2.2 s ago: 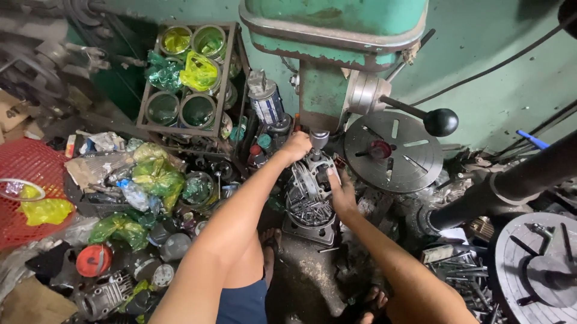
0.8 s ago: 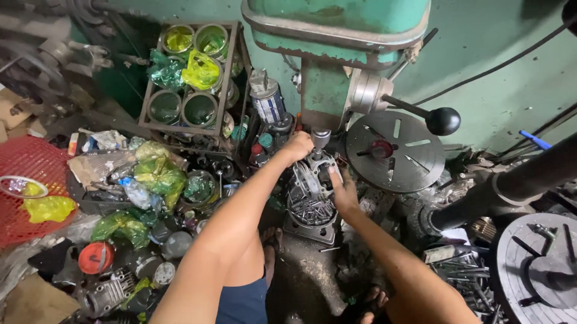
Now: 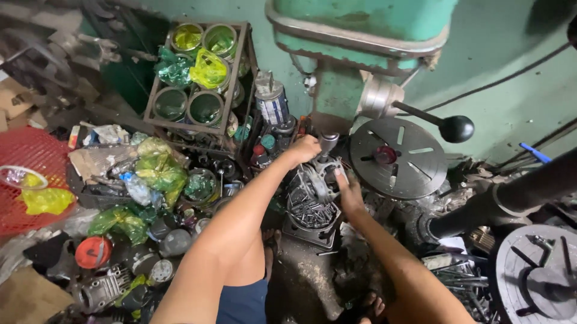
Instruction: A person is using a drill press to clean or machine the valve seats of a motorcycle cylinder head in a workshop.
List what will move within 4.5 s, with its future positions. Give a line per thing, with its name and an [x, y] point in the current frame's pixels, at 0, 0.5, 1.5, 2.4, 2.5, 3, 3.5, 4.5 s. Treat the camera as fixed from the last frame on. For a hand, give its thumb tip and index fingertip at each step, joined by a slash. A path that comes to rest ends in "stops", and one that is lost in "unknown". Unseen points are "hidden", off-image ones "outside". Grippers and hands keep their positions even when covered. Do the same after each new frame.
left hand: [324, 147]/[324, 151] [328, 142]/[319, 153] [313, 151]/[327, 147] [312, 153]/[325, 148] [311, 154]/[325, 147] [314, 153]/[322, 147] [324, 145]/[320, 152] [330, 138]/[322, 150]

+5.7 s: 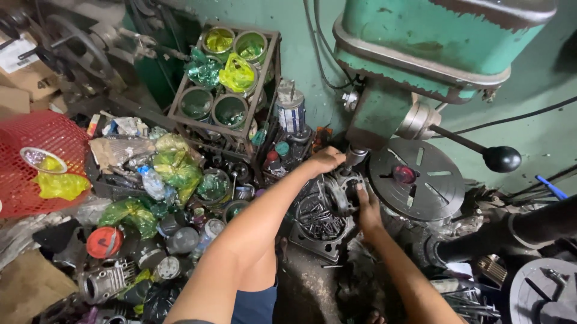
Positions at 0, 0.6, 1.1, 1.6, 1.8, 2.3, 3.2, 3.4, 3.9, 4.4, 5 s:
aluminium motorcycle cylinder head: [343, 192] [341, 191] [339, 190] [344, 191] [345, 196] [352, 195] [346, 194] [343, 194] [344, 189] [343, 199] [338, 202]
long steel wrench: hidden hidden hidden hidden hidden [478, 208] [493, 194] [476, 214] [341, 231] [395, 200] [378, 222]
left hand: [349, 157]/[343, 164] [347, 149]/[337, 163] [326, 54]/[333, 59] [337, 149]/[326, 158] [347, 164]/[345, 175] [342, 165]/[333, 177] [327, 162]/[328, 177] [327, 163]/[323, 173] [333, 166]/[330, 176] [329, 168]/[326, 179] [325, 178]/[326, 185]
right hand: [360, 184]/[367, 189] [357, 184]/[369, 192] [358, 184]/[368, 187] [362, 186]/[369, 185] [387, 184]/[388, 192] [563, 168]/[510, 163] [489, 173]/[477, 181] [462, 194]/[442, 205] [336, 208]/[327, 215] [377, 200]/[388, 193] [369, 204]/[361, 211]

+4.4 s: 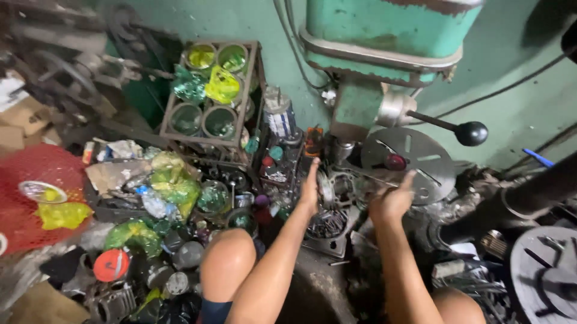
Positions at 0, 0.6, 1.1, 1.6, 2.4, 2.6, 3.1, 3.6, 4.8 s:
aluminium motorcycle cylinder head: [338, 189] [334, 193] [335, 212] [346, 213] [346, 200] [341, 189] [344, 187] [343, 186] [344, 182]
long steel wrench: [388, 184] [370, 204] [387, 186] [361, 273] hidden hidden hidden hidden hidden
left hand: [320, 161]/[319, 173] [318, 171]/[321, 178] [324, 183]/[330, 191] [326, 185]/[337, 206] [339, 170]/[330, 189] [337, 163]/[327, 185] [338, 159]/[333, 178] [337, 158]/[336, 176] [335, 157]/[338, 176]
right hand: [371, 187]/[380, 178] [359, 188]/[353, 195] [370, 195]/[376, 192] [363, 210]/[358, 224] [337, 213]/[340, 229] [349, 205]/[370, 207] [346, 198]/[360, 195] stops

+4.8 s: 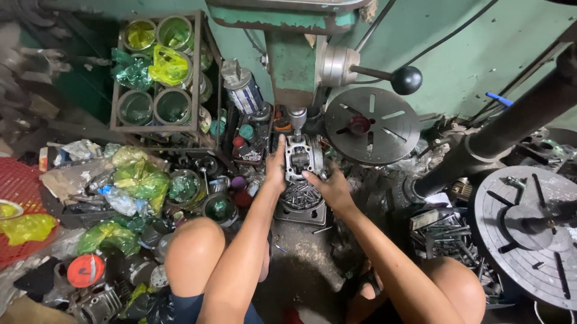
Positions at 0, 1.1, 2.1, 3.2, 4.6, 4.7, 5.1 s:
long steel wrench: hidden [314, 202] [333, 127] [332, 109] hidden hidden hidden
left hand: [288, 133]/[297, 152] [283, 140]/[291, 158] [286, 128]/[285, 151] [289, 126]/[291, 146] [240, 27]/[230, 22] [238, 26]/[226, 22] [272, 96]/[268, 101]
right hand: [303, 173]/[322, 166] [298, 183]/[292, 180] [339, 126]/[358, 120] [351, 84]/[341, 98] [302, 153]/[321, 158] stops

